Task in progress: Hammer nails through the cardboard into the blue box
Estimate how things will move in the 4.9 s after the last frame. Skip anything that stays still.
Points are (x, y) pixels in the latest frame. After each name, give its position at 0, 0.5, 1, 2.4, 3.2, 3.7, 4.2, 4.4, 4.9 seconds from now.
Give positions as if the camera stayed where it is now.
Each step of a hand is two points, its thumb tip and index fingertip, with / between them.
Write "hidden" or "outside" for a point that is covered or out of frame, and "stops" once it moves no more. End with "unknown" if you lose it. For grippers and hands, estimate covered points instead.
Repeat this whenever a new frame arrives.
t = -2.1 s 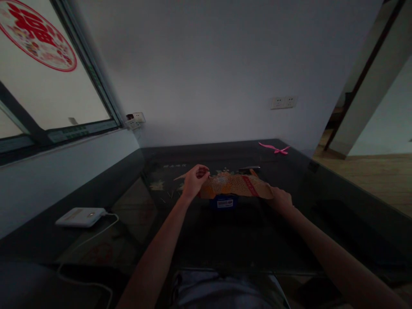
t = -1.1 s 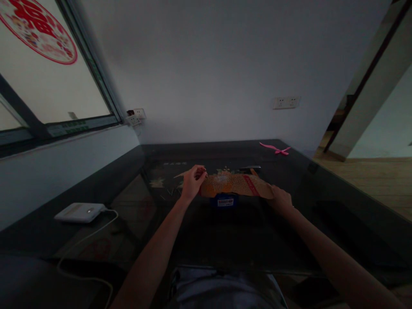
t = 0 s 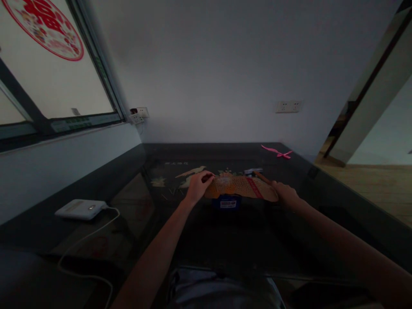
wooden-handled hammer: (265, 179) (273, 162) (252, 158) (246, 171) (246, 172) (267, 174) (271, 179) stops
left hand: (213, 178)/(215, 178) (214, 178)/(215, 178) (214, 178)/(215, 178) (214, 179)/(215, 179) (214, 179)/(215, 180) (203, 171)/(205, 168) (162, 200)/(167, 198) (164, 199)/(167, 198) (164, 200)/(166, 201)
right hand: (272, 195)/(272, 189) (273, 171)/(271, 171) (259, 171)/(266, 179) (253, 182)/(259, 188) (253, 180)/(261, 188) (265, 184)/(266, 193) (266, 187)/(270, 196) stops

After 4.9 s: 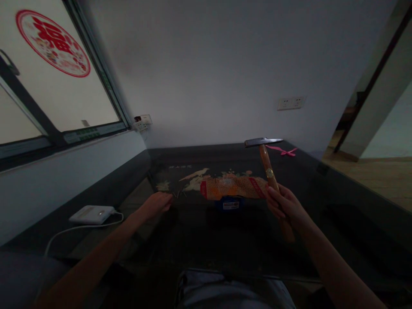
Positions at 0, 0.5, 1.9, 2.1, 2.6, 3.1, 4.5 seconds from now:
wooden-handled hammer: (271, 179) (270, 179) (266, 180) (265, 181) (265, 181) (255, 168) (261, 176)
small metal nail: (174, 197) (184, 181) (219, 177) (219, 177) (218, 178) (218, 179) (218, 176)
left hand: (168, 203)/(170, 204) (183, 184)/(184, 182) (219, 178)/(220, 175) stops
right hand: (267, 188)/(272, 196) (265, 189)/(270, 197) (262, 191)/(267, 198) (262, 192)/(266, 198) (260, 192)/(264, 197) (255, 182)/(263, 184) (261, 189)/(269, 192)

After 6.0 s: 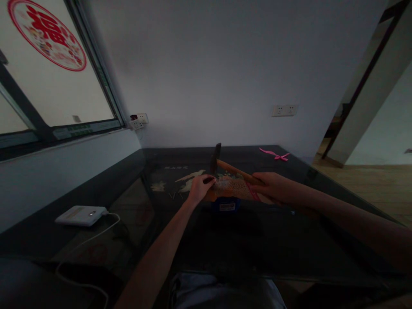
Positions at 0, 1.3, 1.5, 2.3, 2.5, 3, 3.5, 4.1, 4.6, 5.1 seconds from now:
wooden-handled hammer: (247, 177) (247, 182) (245, 178) (256, 180) (263, 184) (264, 187) (261, 190) stops
left hand: (215, 181)/(216, 181) (216, 182)/(217, 182) (216, 182)/(217, 183) (214, 181)/(216, 176) (213, 179)/(214, 176) (213, 180)/(215, 180) (214, 180)/(215, 179) (215, 181)/(215, 180) (215, 182)/(215, 181) (181, 180)/(182, 178)
right hand: (250, 189)/(255, 192) (249, 191)/(255, 195) (248, 191)/(255, 195) (254, 193)/(259, 197) (258, 195)/(261, 200) (260, 199)/(262, 201) (257, 201)/(260, 205) (257, 199)/(256, 200) (255, 200)/(256, 201) (257, 200)/(261, 206)

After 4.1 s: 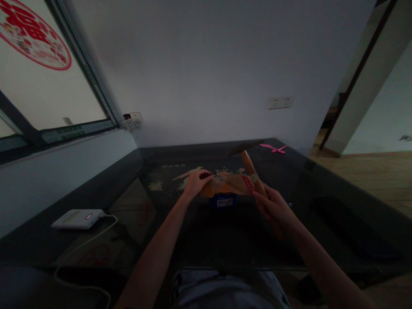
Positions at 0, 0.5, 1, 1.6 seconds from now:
left hand: (212, 177)/(212, 176) (212, 178)/(212, 177) (177, 178)/(178, 176) (165, 199)/(166, 200)

